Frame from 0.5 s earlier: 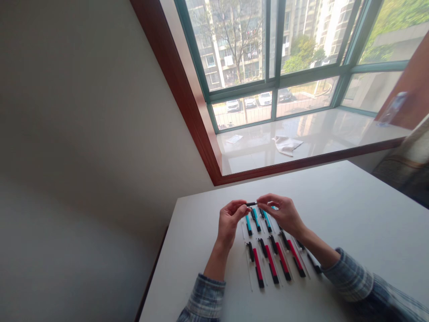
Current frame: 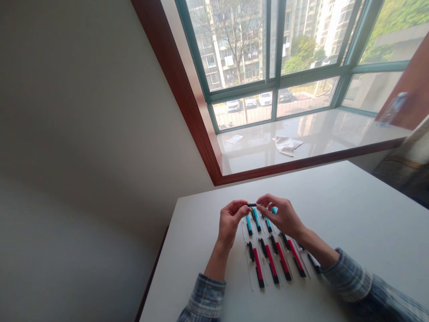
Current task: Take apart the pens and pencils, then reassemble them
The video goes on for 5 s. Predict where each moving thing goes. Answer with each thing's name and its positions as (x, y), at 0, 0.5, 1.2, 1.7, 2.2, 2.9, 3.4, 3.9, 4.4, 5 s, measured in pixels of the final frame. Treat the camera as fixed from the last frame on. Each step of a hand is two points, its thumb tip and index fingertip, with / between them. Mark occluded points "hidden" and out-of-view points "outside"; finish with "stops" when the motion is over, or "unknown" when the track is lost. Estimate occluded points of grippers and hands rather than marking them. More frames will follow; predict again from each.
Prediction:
teal pen barrel: (249, 224) (249, 224) (249, 224) (249, 224) (249, 224) (249, 224) (243, 214) (242, 213) (233, 207) (233, 207)
black pen grip section: (252, 205) (252, 205) (249, 204) (227, 197) (227, 198) (227, 196) (237, 198) (236, 198) (226, 194) (227, 195)
left hand: (249, 206)/(248, 204) (249, 206)/(248, 203) (253, 208)/(251, 202) (232, 201)/(230, 196) (233, 203)/(230, 198) (234, 202)/(231, 198) (242, 206)/(241, 201) (241, 205)/(240, 200) (233, 200)/(230, 196) (234, 201)/(231, 196)
right hand: (258, 207)/(257, 206) (258, 207)/(258, 208) (254, 214)/(254, 214) (252, 234)/(237, 205) (251, 241)/(235, 208) (248, 234)/(235, 201) (246, 226)/(236, 199) (245, 225)/(237, 199) (248, 221)/(240, 220) (248, 223)/(246, 225)

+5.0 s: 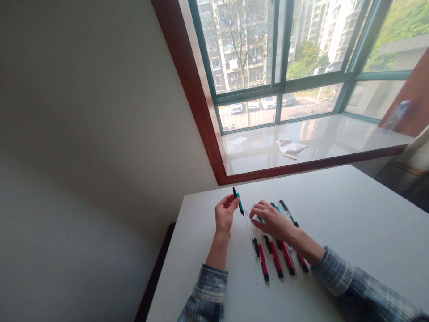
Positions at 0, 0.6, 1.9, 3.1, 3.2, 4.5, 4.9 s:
teal pen barrel: (240, 204) (244, 208) (249, 207) (233, 199) (233, 199) (249, 206) (246, 205)
black pen grip section: (235, 192) (246, 199) (252, 203) (232, 193) (232, 193) (251, 201) (248, 201)
thin pen ink refill: (249, 226) (249, 226) (249, 226) (240, 226) (240, 227) (264, 190) (253, 196)
left hand: (241, 198)/(238, 194) (249, 205)/(247, 200) (253, 206)/(252, 204) (235, 198)/(233, 195) (235, 198)/(233, 195) (253, 206)/(252, 203) (252, 205)/(250, 201)
right hand: (254, 220)/(251, 221) (257, 207)/(253, 207) (258, 203)/(254, 199) (247, 225)/(247, 230) (247, 224)/(247, 229) (260, 196)/(258, 198) (256, 200)/(253, 201)

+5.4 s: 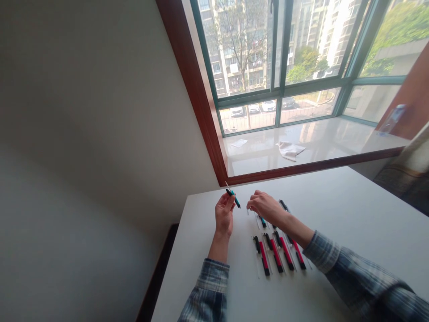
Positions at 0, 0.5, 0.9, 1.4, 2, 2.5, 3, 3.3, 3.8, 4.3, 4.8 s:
teal pen barrel: (235, 199) (232, 200) (240, 199) (251, 207) (252, 207) (255, 208) (257, 205) (259, 206) (249, 206) stops
black pen grip section: (229, 192) (226, 191) (242, 195) (259, 204) (261, 203) (263, 204) (263, 202) (265, 203) (282, 188) (276, 191) (272, 194)
thin pen ink refill: (227, 186) (225, 185) (245, 189) (265, 198) (267, 199) (268, 201) (270, 198) (270, 199) (261, 196) stops
left hand: (235, 197)/(232, 194) (233, 197)/(229, 194) (244, 199)/(242, 197) (256, 206)/(258, 203) (259, 206)/(260, 203) (263, 207)/(263, 203) (264, 206)/(264, 202) (265, 207)/(265, 204) (255, 204)/(255, 200) stops
right hand: (252, 208)/(249, 212) (246, 210)/(248, 214) (267, 196)/(265, 195) (276, 194)/(277, 190) (274, 198)/(273, 192) (271, 201)/(269, 195) (270, 205)/(266, 195) (269, 206)/(267, 203) (283, 186)/(280, 184) (278, 192)/(276, 190) (275, 195)/(273, 193)

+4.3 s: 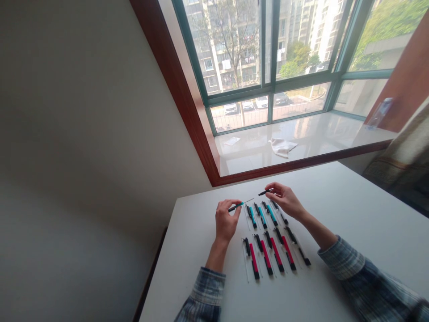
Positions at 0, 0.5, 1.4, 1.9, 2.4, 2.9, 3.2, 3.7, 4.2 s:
teal pen barrel: (235, 207) (237, 208) (244, 209) stops
black pen grip section: (264, 192) (260, 196) (255, 203) stops
left hand: (240, 206)/(243, 204) (241, 206)/(244, 204) (248, 208)/(251, 205) stops
right hand: (266, 194)/(265, 191) (263, 197)/(261, 194) (260, 204)/(256, 201) stops

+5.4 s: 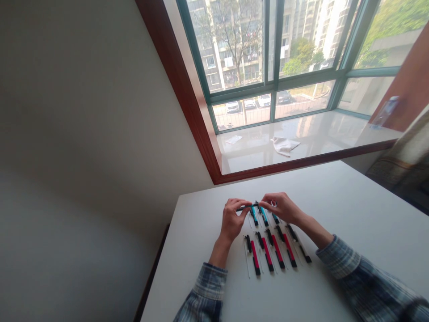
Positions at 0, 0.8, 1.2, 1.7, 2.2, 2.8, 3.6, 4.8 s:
teal pen barrel: (246, 207) (247, 207) (247, 207) (247, 207) (298, 186) (299, 191) (293, 192) (293, 192)
black pen grip section: (258, 204) (258, 204) (258, 205) (259, 204) (307, 193) (305, 201) hidden (302, 204)
left hand: (250, 207)/(253, 204) (250, 207)/(253, 204) (250, 207)/(253, 204) (250, 207)/(253, 204) (241, 201)/(242, 196) (240, 203)/(244, 200) (240, 204)/(244, 201) (236, 205)/(242, 202)
right hand: (260, 205)/(261, 207) (260, 206)/(260, 205) (260, 205)/(261, 207) (261, 205)/(259, 205) (303, 193)/(305, 194) (303, 202)/(304, 201) (280, 197)/(276, 193) (252, 214)/(244, 200)

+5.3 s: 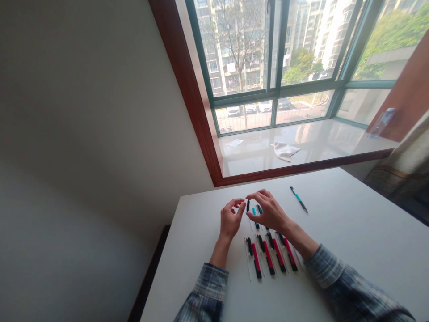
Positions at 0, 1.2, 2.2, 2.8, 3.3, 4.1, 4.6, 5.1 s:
left hand: (245, 203)/(246, 201) (243, 206)/(243, 204) (252, 210)/(253, 208) (254, 210)/(255, 208) stops
right hand: (250, 212)/(245, 200) (259, 196)/(258, 196) (261, 206)/(258, 206) (260, 206)/(259, 209) (261, 206)/(260, 209) (261, 206)/(262, 214) (261, 206)/(264, 219) (260, 209)/(262, 213)

